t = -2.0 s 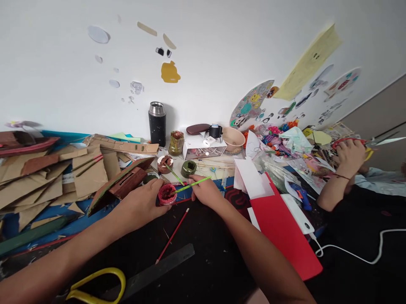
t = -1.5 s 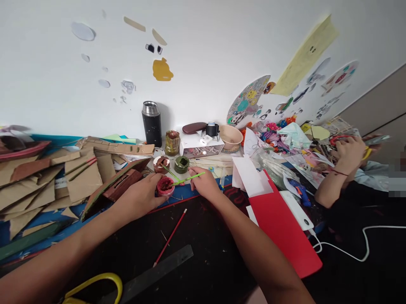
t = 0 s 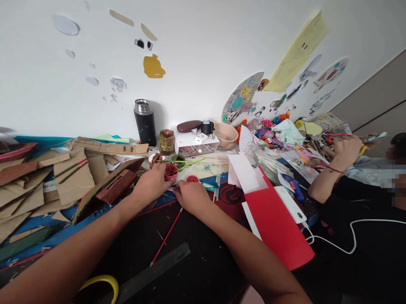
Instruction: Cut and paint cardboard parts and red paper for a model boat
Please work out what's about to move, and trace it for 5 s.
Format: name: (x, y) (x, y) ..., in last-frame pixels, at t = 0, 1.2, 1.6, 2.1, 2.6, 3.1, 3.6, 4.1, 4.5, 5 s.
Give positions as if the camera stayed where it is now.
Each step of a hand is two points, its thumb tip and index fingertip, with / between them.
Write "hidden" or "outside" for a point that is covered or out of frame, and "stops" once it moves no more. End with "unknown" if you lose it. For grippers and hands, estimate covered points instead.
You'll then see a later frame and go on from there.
brown cardboard boat: (112, 186) (112, 186) (112, 186) (112, 186) (112, 186) (111, 186) (93, 183) (92, 185) (91, 187) (98, 189)
scissors with red and yellow handles: (92, 294) (92, 294) (92, 294) (83, 301) (86, 289) (74, 295) stops
left hand: (172, 177)/(168, 171) (91, 212)/(81, 227) (78, 231)/(83, 243) (60, 246)/(78, 239) (73, 222)/(70, 210) (93, 203)/(93, 199) (77, 201)/(82, 202) unknown
right hand: (175, 191)/(179, 188) (149, 226)/(156, 228) outside/(97, 275) outside/(94, 272) (85, 286)/(102, 259) (98, 252)/(103, 250) (102, 242)/(103, 245) (104, 245)/(104, 247) (111, 242)/(111, 244) (114, 241)/(113, 243)

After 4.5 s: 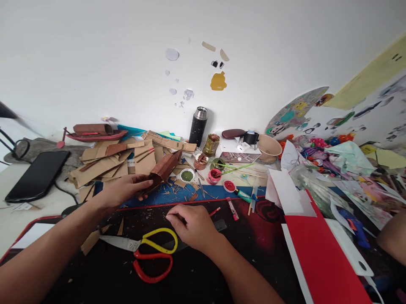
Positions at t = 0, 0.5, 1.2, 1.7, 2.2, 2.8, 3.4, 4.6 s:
left hand: (161, 180)/(157, 183) (160, 183)/(154, 182) (150, 184)/(147, 182) (137, 187)/(128, 197) (134, 186)/(128, 194) (150, 178)/(147, 175) (148, 172)/(146, 174) (167, 208)/(168, 206)
right hand: (167, 217)/(165, 218) (168, 217)/(166, 218) (169, 216)/(167, 219) (169, 216)/(166, 219) (166, 216)/(165, 219) (161, 208)/(160, 212) (163, 193)/(162, 193) (195, 215)/(196, 215)

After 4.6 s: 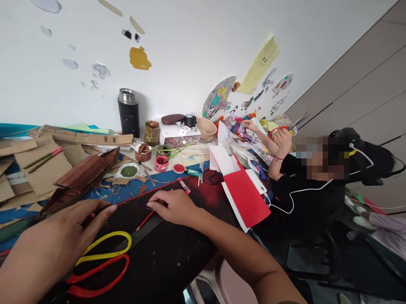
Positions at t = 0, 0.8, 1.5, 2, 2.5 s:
red paper sheet: (246, 196) (245, 202) (249, 207) (247, 216) (243, 228)
white paper sheet: (223, 160) (221, 157) (222, 162) (214, 163) (206, 162)
left hand: (106, 211)/(109, 210) (115, 220)/(113, 221) (113, 225)/(113, 223) (138, 224)/(137, 229) (234, 227)/(224, 212)
right hand: (147, 206)/(149, 205) (223, 170)/(225, 167) (224, 173)/(228, 176) (214, 171)/(219, 172) (208, 170)/(213, 171)

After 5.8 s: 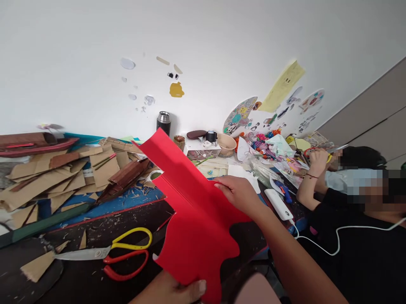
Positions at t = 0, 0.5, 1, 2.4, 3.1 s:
scissors with red and yellow handles: (110, 253) (110, 253) (110, 253) (113, 257) (127, 293)
red paper sheet: (193, 220) (191, 231) (192, 231) (195, 184) (193, 173)
right hand: (217, 184)/(210, 182) (211, 190)/(206, 191) (210, 191)/(208, 192) (127, 256)/(125, 251) outside/(130, 285)

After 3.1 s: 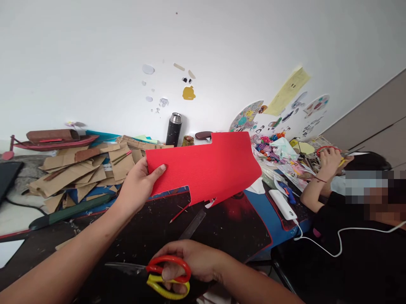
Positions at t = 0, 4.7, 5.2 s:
scissors with red and yellow handles: (150, 271) (185, 222) (185, 220)
red paper sheet: (206, 169) (199, 183) (199, 181)
left hand: (170, 163)/(167, 158) (166, 189)/(158, 179) unknown
right hand: (158, 281)/(150, 267) (173, 223)/(171, 229) (176, 223)/(171, 227)

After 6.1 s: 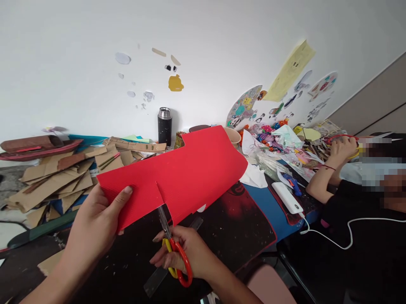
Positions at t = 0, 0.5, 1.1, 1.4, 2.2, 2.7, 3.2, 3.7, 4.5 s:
scissors with red and yellow handles: (169, 237) (168, 237) (171, 231) (171, 230) (174, 232) (176, 234) (177, 236) (178, 238) (179, 239)
red paper sheet: (184, 175) (184, 175) (180, 181) (180, 189) (183, 196) (184, 198) (186, 200) (187, 203) (184, 203)
left hand: (146, 185)/(134, 182) (142, 186)/(131, 186) (140, 189)/(130, 188) (144, 196)/(136, 189) (147, 203)/(138, 202) (151, 212)/(140, 209) unknown
right hand: (161, 265)/(154, 242) (166, 262)/(151, 244) (159, 241)/(153, 237) (159, 234)/(154, 233) (160, 232)/(166, 257) (162, 234)/(170, 261) (158, 244)/(157, 244) (164, 268)/(157, 251) (158, 244)/(165, 252)

